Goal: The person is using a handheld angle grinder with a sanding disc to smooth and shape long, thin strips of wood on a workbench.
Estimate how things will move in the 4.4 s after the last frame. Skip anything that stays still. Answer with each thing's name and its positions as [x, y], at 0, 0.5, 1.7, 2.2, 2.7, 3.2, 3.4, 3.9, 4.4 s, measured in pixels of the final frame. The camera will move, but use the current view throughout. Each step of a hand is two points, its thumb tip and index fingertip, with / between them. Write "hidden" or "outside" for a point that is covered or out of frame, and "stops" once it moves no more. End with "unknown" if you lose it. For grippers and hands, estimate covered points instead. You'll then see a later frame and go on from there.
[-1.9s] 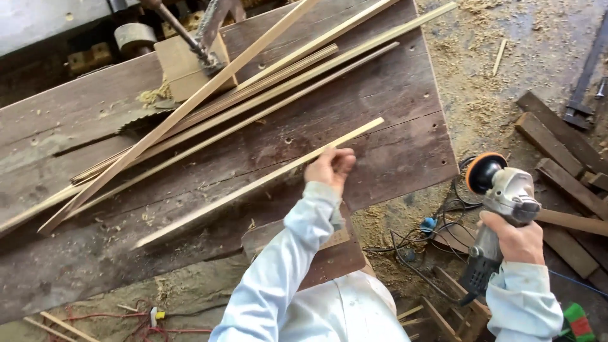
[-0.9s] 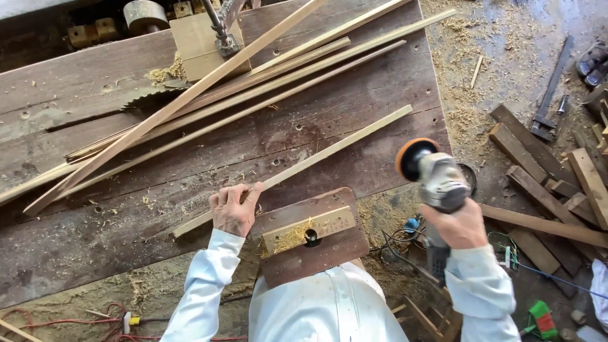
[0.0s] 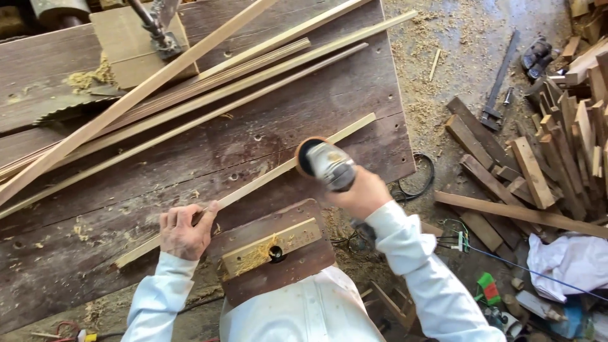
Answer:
angle grinder with orange sanding disc: [331, 168] [373, 140] [441, 170] [442, 203] [445, 234] [402, 163] [382, 137] [366, 133] [370, 124]
short thin wooden strip: [249, 189] [255, 185] [166, 142] [166, 142] [166, 142] [166, 142] [166, 142] [166, 142] hidden
bundle of long thin wooden strips: [181, 103] [181, 103] [181, 103] [181, 103] [181, 103] [181, 103] [181, 103] [158, 107] [168, 146]
left hand: [208, 215]/[216, 207] [207, 215]/[216, 205] [200, 190]/[200, 178] [373, 266]/[391, 241] [382, 258]/[393, 241] [391, 241]/[367, 211] [312, 212]/[292, 176] [73, 184]/[25, 145] [95, 208]/[86, 185]
right hand: [322, 198]/[341, 185] [358, 169]/[374, 161] [437, 165]/[427, 164] [482, 210]/[449, 195] [450, 309]/[412, 268] [374, 174]/[388, 162] [365, 152]/[375, 143] [347, 144]/[377, 131] [350, 139]/[382, 126]

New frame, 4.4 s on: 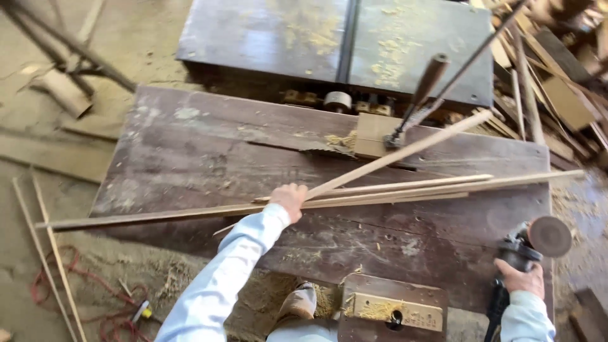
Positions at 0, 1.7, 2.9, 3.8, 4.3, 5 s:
bundle of long thin wooden strips: [318, 198] [97, 182] outside outside outside [38, 187]
left hand: [297, 212]/[301, 196] outside outside outside outside outside
right hand: [497, 260]/[532, 264] [374, 186]/[364, 171] outside outside outside outside

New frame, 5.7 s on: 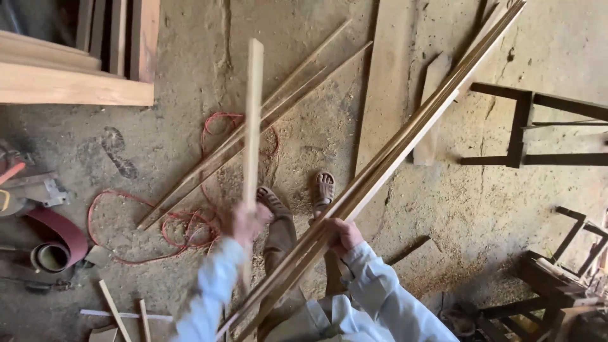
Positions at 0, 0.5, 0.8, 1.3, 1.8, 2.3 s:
bundle of long thin wooden strips: [375, 181] [386, 191] [390, 184] [381, 182] [378, 177] [346, 210]
pale flat wooden strip: [251, 166] [267, 142] [257, 121] [293, 195] [250, 180] [283, 172]
slender wooden strip: [276, 153] [259, 145] stops
long thin wooden strip: hidden [275, 187] [249, 182] [226, 117] [194, 124] [194, 124]
left hand: [266, 206]/[252, 202] [261, 214]/[249, 205] [245, 189]/[238, 190] [295, 250]/[284, 245] [277, 224]/[270, 224] [266, 250]/[264, 247]
right hand: [321, 218]/[319, 218] [327, 222]/[331, 206] [330, 217]/[333, 202] [320, 215]/[320, 199] [322, 208]/[324, 202] [331, 218]/[328, 204]

